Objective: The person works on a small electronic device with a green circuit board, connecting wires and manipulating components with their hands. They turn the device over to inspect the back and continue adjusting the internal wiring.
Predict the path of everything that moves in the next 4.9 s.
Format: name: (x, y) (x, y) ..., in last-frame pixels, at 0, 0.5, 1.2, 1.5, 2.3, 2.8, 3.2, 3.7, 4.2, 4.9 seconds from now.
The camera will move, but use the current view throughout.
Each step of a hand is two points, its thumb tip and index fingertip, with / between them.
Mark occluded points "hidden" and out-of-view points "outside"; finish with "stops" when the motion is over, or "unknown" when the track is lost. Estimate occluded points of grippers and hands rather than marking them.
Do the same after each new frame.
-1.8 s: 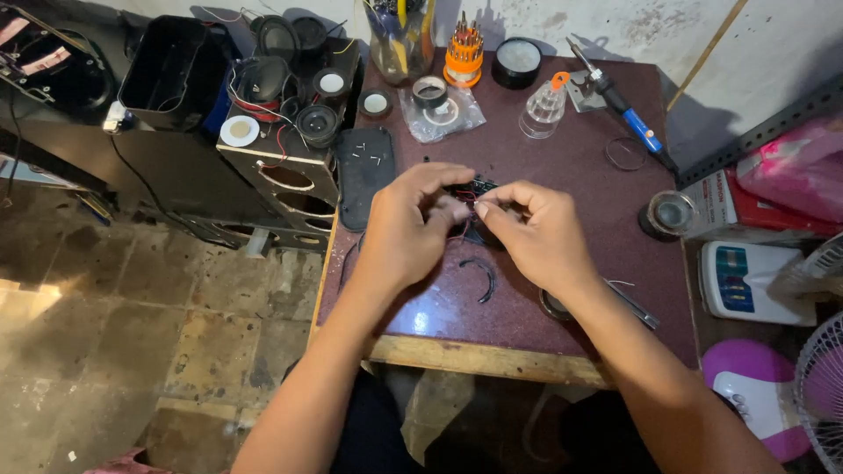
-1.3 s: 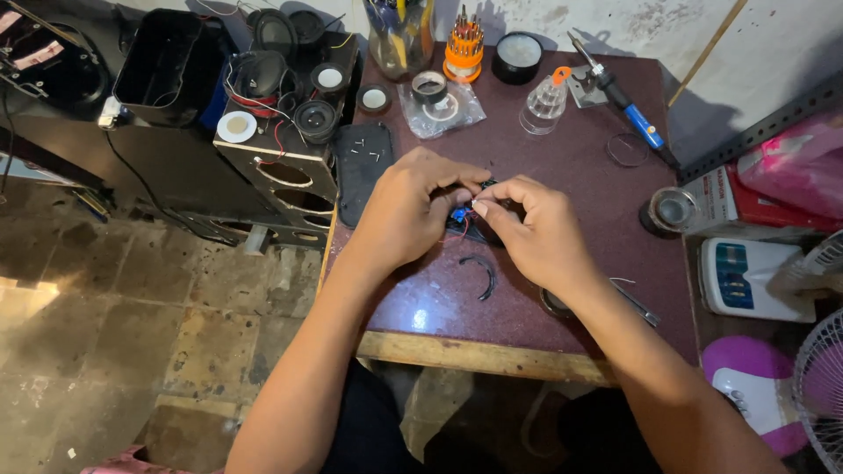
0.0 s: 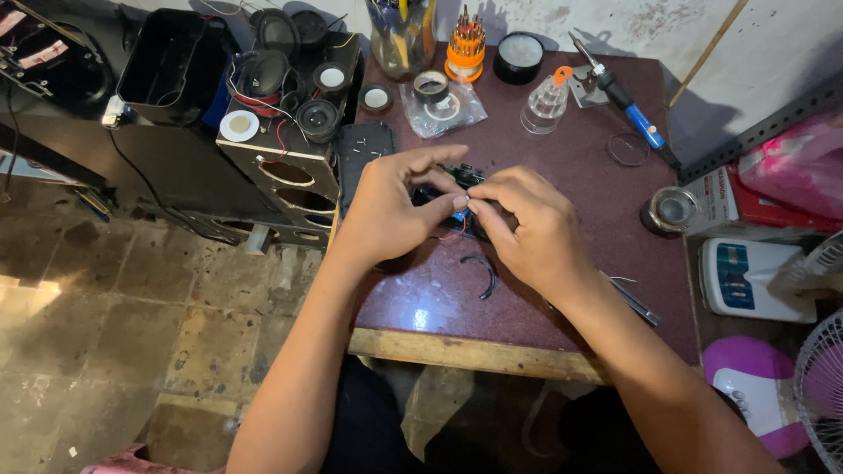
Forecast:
left hand: (456, 204)/(469, 156) (455, 200)/(467, 144) (454, 192)/(457, 139) (448, 186)/(447, 134) (441, 184)/(440, 139) (445, 184)/(442, 140) (450, 184)/(443, 143) (450, 185)/(445, 143) stops
right hand: (476, 195)/(467, 193) (477, 193)/(467, 191) (482, 197)/(480, 183) (478, 199)/(467, 189) (478, 195)/(464, 192) (475, 195)/(463, 193) (478, 192)/(462, 194) (474, 194)/(466, 187) (474, 192)/(471, 177) (475, 191)/(471, 174)

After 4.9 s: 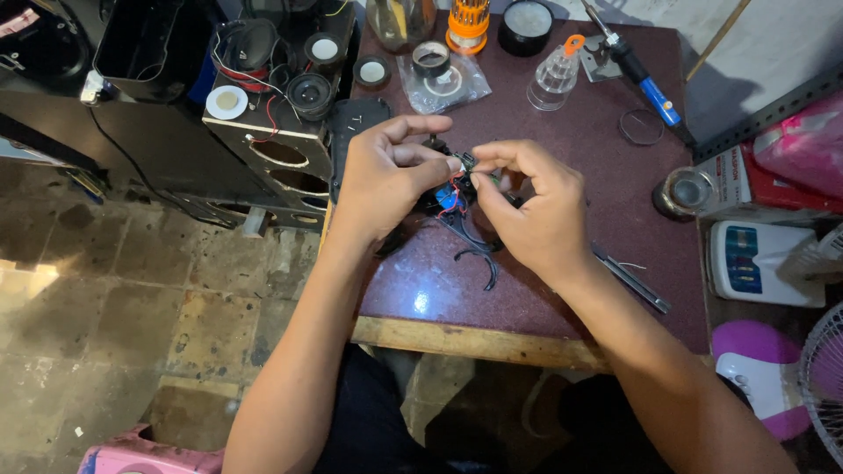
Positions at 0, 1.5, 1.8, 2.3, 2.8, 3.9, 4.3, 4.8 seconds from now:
small round black speaker driver with red wire: (393, 241) (373, 225) (380, 233) hidden hidden hidden hidden (370, 226)
left hand: (448, 166)/(450, 125) (395, 262)/(390, 229) (401, 252)/(393, 219) (453, 196)/(449, 185) (441, 204)/(453, 192) (461, 201)/(458, 184) (453, 194)/(458, 196) (407, 194)/(415, 194)
right hand: (478, 173)/(473, 154) (493, 175)/(485, 152) (494, 181)/(481, 155) (497, 193)/(490, 179) (472, 209)/(459, 182) (473, 178)/(461, 175) (472, 189)/(455, 186) (470, 178)/(464, 178)

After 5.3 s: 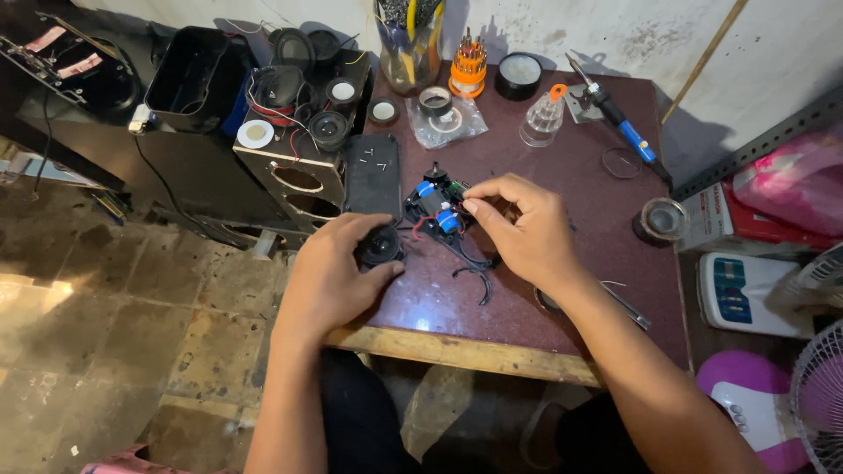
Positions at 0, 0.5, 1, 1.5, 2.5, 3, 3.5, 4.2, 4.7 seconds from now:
small round black speaker driver with red wire: (379, 245) (424, 245) (422, 237) (407, 223) (428, 208) (430, 207) (428, 207) (416, 209) (413, 210)
left hand: (394, 268)/(387, 217) (438, 274)/(430, 223) (428, 259)/(421, 213) (400, 221)/(425, 200) (445, 218)/(447, 179) (448, 215)/(451, 179) (443, 206)/(448, 178) (430, 203)/(441, 183) (427, 205)/(438, 184)
right hand: (472, 203)/(467, 196) (462, 209)/(453, 204) (462, 208)/(453, 206) (464, 202)/(459, 201) (460, 201)/(454, 198) (459, 204)/(453, 202) (459, 202)/(455, 197) (490, 205)/(474, 191) (462, 208)/(459, 201)

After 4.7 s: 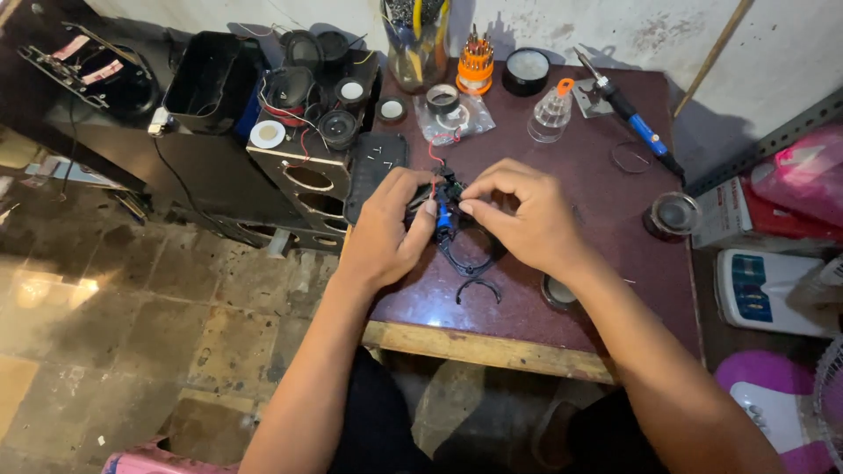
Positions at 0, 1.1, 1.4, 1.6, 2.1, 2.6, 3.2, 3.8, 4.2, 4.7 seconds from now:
black speaker chassis with green circuit board and blue battery: (457, 217) (450, 222) (450, 222) (450, 222) (445, 217) (450, 206) (474, 191) (488, 178) (505, 163) (516, 164)
small round black speaker driver with red wire: (418, 207) (402, 217) (341, 230) (337, 262) (381, 302) (381, 299) (384, 298) (390, 301) (398, 305) (398, 305)
left hand: (431, 201)/(442, 180) (437, 229)/(429, 184) (399, 231)/(356, 177) (404, 252)/(351, 213) (436, 301)/(389, 268) (432, 302)/(392, 264) (434, 299)/(386, 260) (439, 221)/(392, 149) (499, 211)/(467, 125) (504, 210)/(456, 144)
right hand: (467, 204)/(464, 197) (498, 190)/(489, 181) (520, 221)/(513, 202) (495, 240)/(509, 207) (442, 262)/(482, 201) (485, 243)/(491, 171) (509, 225)/(512, 160) (524, 202)/(521, 145) (538, 187)/(545, 132) (596, 174)/(661, 102)

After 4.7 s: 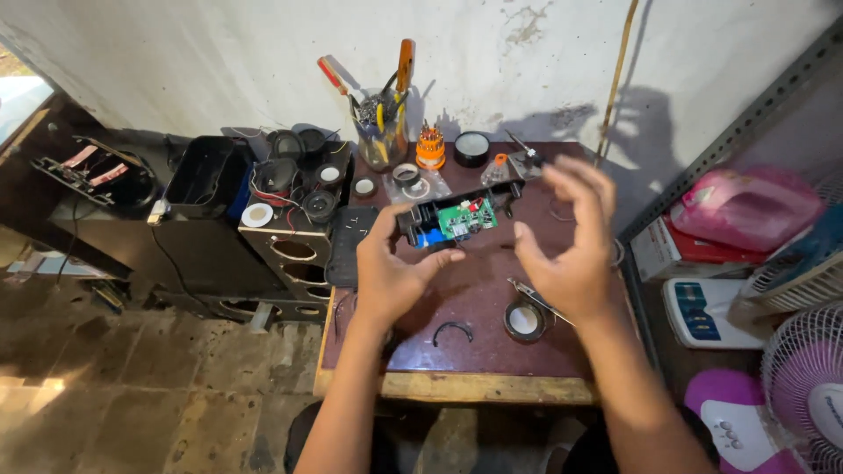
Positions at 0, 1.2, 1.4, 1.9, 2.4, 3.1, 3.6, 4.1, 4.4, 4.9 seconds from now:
black speaker chassis with green circuit board and blue battery: (458, 219) (485, 235) (485, 236) (482, 238) (486, 237) (486, 237) (479, 235) stops
left hand: (460, 256)/(417, 209) (476, 256)/(440, 228) (472, 254)/(441, 225) (478, 265)/(436, 217) (484, 268)/(441, 227) (484, 268)/(444, 227) (474, 263)/(436, 223) stops
right hand: (519, 221)/(549, 170) (496, 258)/(553, 191) (497, 258)/(554, 193) (492, 258)/(550, 195) (497, 261)/(555, 197) (497, 260)/(554, 199) stops

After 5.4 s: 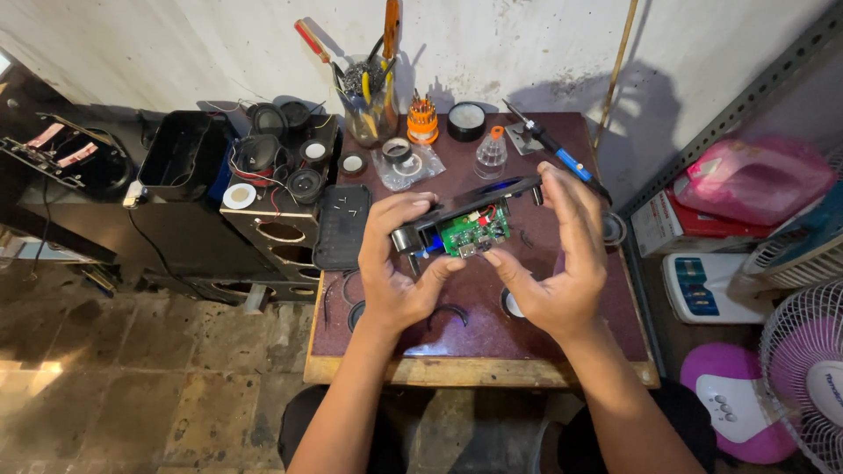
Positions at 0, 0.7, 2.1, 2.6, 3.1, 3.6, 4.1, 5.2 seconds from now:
black speaker chassis with green circuit board and blue battery: (466, 224) (466, 224) (481, 220) (471, 215) (468, 217) (453, 212) (459, 215) (462, 215)
left hand: (465, 257)/(423, 205) (465, 256)/(421, 206) (484, 244)/(436, 198) (469, 237)/(428, 192) (477, 243)/(425, 206) (468, 237)/(412, 212) (477, 250)/(432, 213) (473, 250)/(435, 211)
right hand: (484, 247)/(547, 176) (482, 250)/(547, 178) (505, 241)/(552, 174) (507, 232)/(545, 170) (502, 233)/(556, 184) (453, 257)/(503, 215) (455, 264)/(512, 207) (465, 249)/(497, 219)

